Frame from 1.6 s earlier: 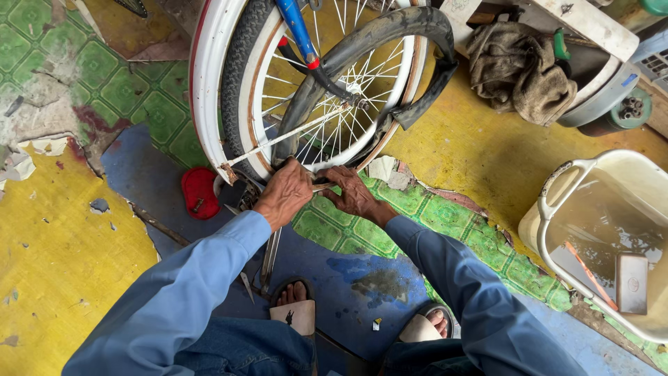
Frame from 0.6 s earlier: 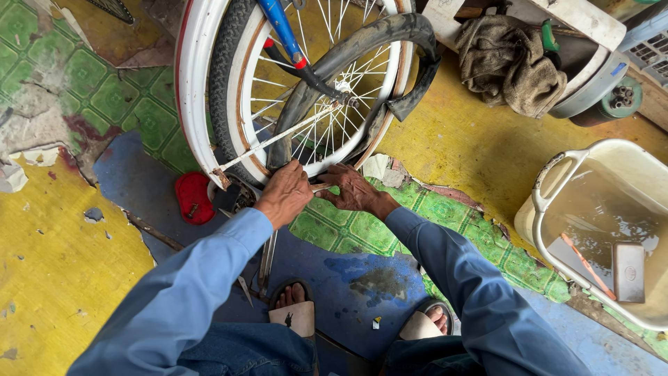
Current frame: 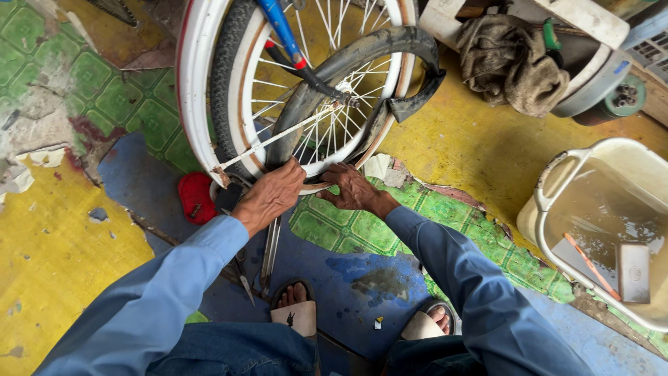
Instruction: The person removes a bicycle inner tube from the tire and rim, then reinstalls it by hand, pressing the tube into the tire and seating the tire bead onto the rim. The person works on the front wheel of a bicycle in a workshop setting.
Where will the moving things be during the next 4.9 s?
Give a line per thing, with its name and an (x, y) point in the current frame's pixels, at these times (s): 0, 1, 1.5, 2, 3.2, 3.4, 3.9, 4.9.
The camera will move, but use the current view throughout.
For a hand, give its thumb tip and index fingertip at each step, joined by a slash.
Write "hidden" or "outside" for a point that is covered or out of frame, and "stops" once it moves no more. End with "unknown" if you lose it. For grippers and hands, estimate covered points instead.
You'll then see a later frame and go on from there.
white-rimmed bicycle wheel with tire: (316, 88) (317, 87) (318, 81) (323, 80) (331, 72) (335, 68) (325, 70) (329, 74)
black rubber inner tube: (357, 54) (362, 56) (359, 63) (335, 74) (344, 31) (349, 32) (345, 29) (357, 17)
left hand: (285, 191)/(288, 176) (290, 191)/(286, 183) (273, 197)/(278, 182) (291, 185)/(262, 171) (289, 180)/(281, 176) (287, 175)/(281, 176) (274, 177)/(259, 163) (264, 175)/(256, 167)
right hand: (320, 197)/(325, 182) (322, 196)/(323, 177) (365, 138)/(370, 121) (345, 67)/(356, 56) (366, 17)/(374, 15) (373, 17)/(384, 16) (373, 15)/(386, 11) (396, 8)/(413, 8)

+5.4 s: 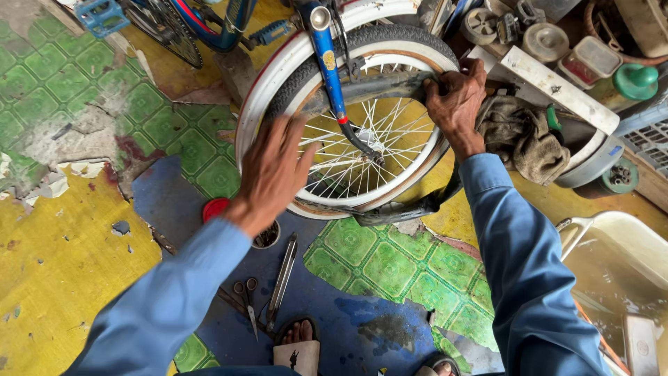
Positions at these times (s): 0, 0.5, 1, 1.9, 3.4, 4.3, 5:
black rubber inner tube: (397, 84) (389, 86) (369, 85) (380, 87) (437, 107) (439, 109) (441, 112)
left hand: (317, 146)/(300, 117) (308, 107)/(298, 79) (309, 100)/(299, 80) (313, 111)/(298, 72) (305, 217)/(307, 206) stops
right hand: (427, 82)/(438, 84) (388, 97)/(437, 27) (357, 82)/(386, 26) (379, 76)/(420, 33) (343, 208)/(345, 203) (365, 204)/(359, 197) (340, 224)/(342, 210)

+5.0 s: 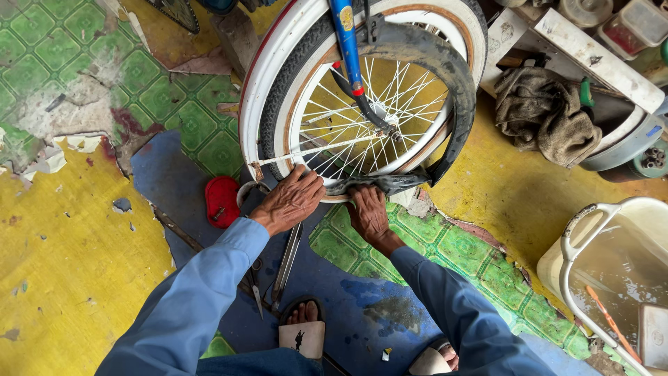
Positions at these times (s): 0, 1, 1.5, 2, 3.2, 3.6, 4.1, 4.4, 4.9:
black rubber inner tube: (461, 86) (462, 92) (461, 95) (456, 93) (456, 125) (455, 124) (471, 118) (473, 114) (470, 96)
left hand: (314, 197)/(315, 188) (307, 193)/(312, 184) (305, 192)/(306, 185) (319, 196)/(318, 184) (302, 190)/(296, 183) (309, 204)/(309, 196) (310, 193)/(311, 187) (311, 194)/(314, 185) (315, 195)/(320, 184)
right hand: (347, 204)/(349, 190) (347, 203)/(347, 194) (345, 197)/(338, 198) outside (414, 52)/outside (414, 58)/outside (424, 57)/outside (425, 51)/outside (384, 189)/(384, 180)

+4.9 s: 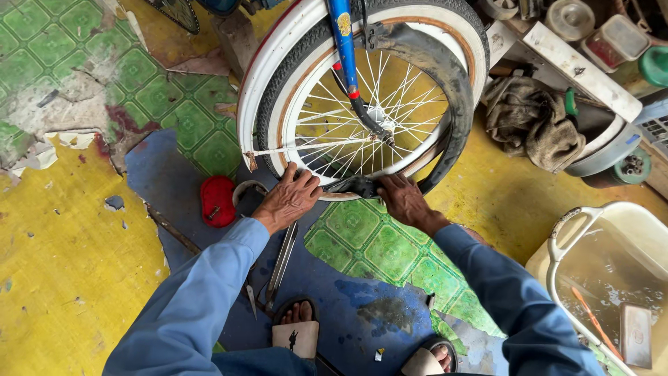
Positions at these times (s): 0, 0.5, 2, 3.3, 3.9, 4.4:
white-rimmed bicycle wheel with tire: (373, 100) (369, 99) (372, 105) (368, 107) (368, 114) (375, 107)
black rubber inner tube: (461, 102) (462, 104) (452, 112) (442, 137) (446, 136) (456, 133)
left hand: (310, 196)/(315, 186) (326, 202)/(331, 191) (328, 205)/(336, 194) (298, 156)/(306, 161) (290, 170)/(294, 166) (303, 180)/(307, 177)
right hand: (378, 191)/(378, 182) (379, 182)/(377, 172) (364, 195)/(360, 192) (435, 96)/(498, 59) (436, 105)/(479, 76) (439, 94)/(489, 64)

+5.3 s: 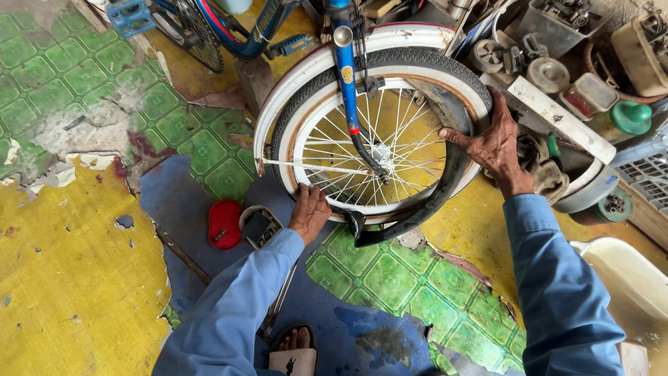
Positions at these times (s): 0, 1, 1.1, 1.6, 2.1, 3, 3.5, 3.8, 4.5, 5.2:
black rubber inner tube: (455, 162) (465, 146) (474, 147) (473, 147) (479, 148) (480, 152) (479, 155) stops
left hand: (314, 210)/(316, 203) (319, 216)/(328, 206) (319, 216)/(328, 207) (317, 216)/(325, 210) (317, 214)/(325, 207) (323, 222)/(336, 209) (328, 226)/(334, 220) (327, 228)/(329, 223) (347, 225)/(363, 211) (352, 224)/(360, 212)
right hand: (441, 135)/(487, 86) (373, 241)/(373, 219) (391, 228)/(382, 212) (381, 218)/(384, 202) (395, 216)/(381, 207) (374, 220)/(381, 214) (376, 221)/(377, 215) (395, 230)/(394, 209) (402, 221)/(391, 209) (396, 226)/(393, 215)

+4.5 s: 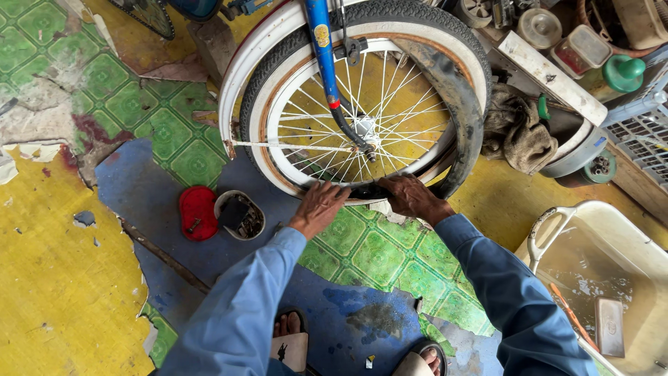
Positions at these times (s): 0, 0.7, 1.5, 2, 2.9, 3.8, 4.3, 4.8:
white-rimmed bicycle wheel with tire: (365, 104) (361, 107) (365, 110) (366, 111) (366, 110) (355, 108) (353, 109) (360, 107)
black rubber inner tube: (469, 120) (465, 124) (468, 124) (472, 127) (468, 125) (455, 125) (441, 141) (442, 142)
left hand: (331, 202)/(348, 187) (337, 201)/(344, 187) (343, 199)/(346, 187) (345, 206)/(352, 194) (345, 203)/(346, 202) (355, 207)/(359, 191) (342, 211)/(347, 198) (321, 204)/(323, 200)
right hand: (388, 196)/(377, 183) (382, 201)/(378, 190) (382, 189)/(386, 187) (388, 194)/(378, 190) (378, 194)/(386, 187) (438, 114)/(503, 68) (439, 97)/(465, 83) (433, 132)/(466, 116)

